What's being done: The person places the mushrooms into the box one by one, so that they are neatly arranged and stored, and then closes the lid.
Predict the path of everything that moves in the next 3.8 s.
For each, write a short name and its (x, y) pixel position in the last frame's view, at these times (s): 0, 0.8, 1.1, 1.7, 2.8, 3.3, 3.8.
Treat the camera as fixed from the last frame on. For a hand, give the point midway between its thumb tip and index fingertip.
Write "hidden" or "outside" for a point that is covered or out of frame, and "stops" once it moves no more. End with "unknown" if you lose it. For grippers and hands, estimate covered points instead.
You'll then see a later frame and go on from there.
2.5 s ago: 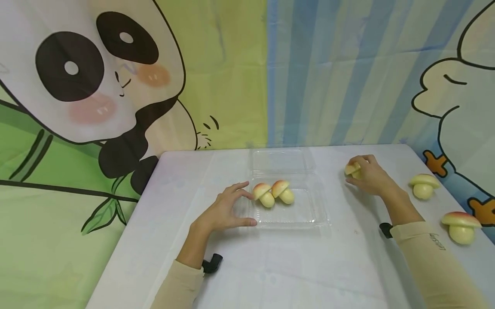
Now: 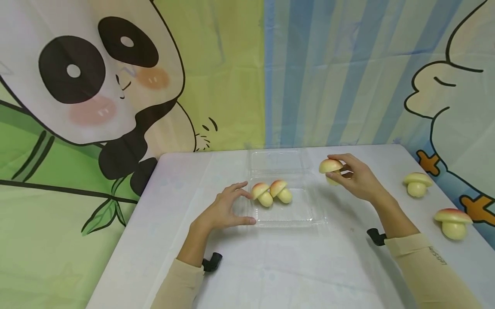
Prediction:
toy mushroom with orange-tinted cap: (332, 170) (315, 174) (310, 177) (304, 183) (298, 188) stops
right hand: (328, 167) (312, 173) (308, 176) (299, 183) (293, 188) stops

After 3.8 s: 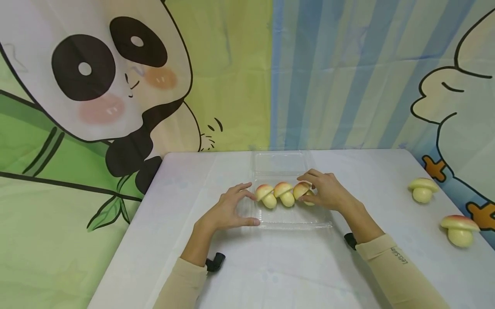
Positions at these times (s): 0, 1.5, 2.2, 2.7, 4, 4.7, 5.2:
right hand: (298, 191) (322, 184) (351, 187) (368, 194) (418, 206) (438, 209) (447, 209)

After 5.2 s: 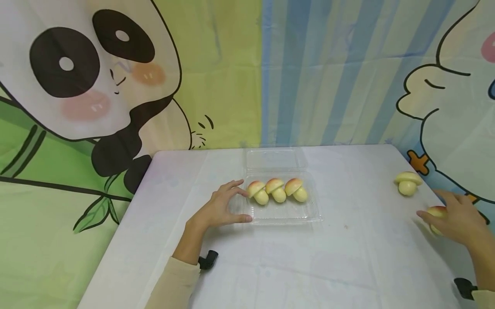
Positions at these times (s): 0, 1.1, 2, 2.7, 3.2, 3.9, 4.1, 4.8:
toy mushroom with red-topped cap: (438, 220) (428, 215) (408, 208) (388, 200) (372, 191) (354, 185) (350, 184) (340, 182)
right hand: (430, 201) (421, 209) (401, 202) (379, 195) (366, 187) (348, 181) (344, 180) (332, 177)

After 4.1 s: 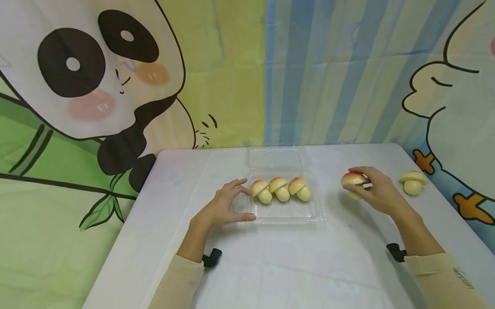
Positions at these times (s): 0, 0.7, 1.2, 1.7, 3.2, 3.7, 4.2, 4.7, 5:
toy mushroom with red-topped cap: (354, 184) (343, 181) (330, 178) (321, 178) (293, 189) (287, 195) (283, 201) (281, 204) (280, 206)
right hand: (348, 179) (336, 177) (324, 175) (314, 176) (287, 188) (280, 196) (276, 203) (274, 205) (274, 207)

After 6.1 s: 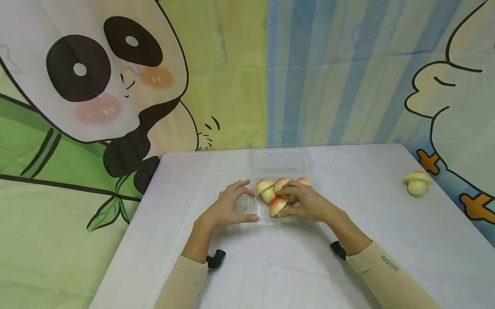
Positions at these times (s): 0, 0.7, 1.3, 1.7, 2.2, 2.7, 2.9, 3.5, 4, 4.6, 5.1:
right hand: (277, 206) (282, 203) (298, 199) (308, 192) (326, 184) (342, 182) (349, 183) (364, 183) (377, 178) (389, 175) (398, 173)

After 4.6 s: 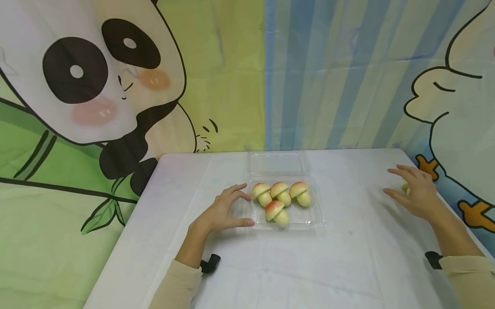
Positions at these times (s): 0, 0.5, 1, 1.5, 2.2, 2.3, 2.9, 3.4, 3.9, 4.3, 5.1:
toy mushroom with pale yellow cap: (410, 187) (410, 187) (410, 187) (410, 187) (415, 190) (415, 190) (413, 196) (405, 194) (397, 190) (385, 187) (363, 185)
right hand: (387, 181) (396, 179) (405, 179) (409, 182) (411, 188) (411, 188) (409, 191) (400, 190) (391, 186) (381, 182) (361, 179)

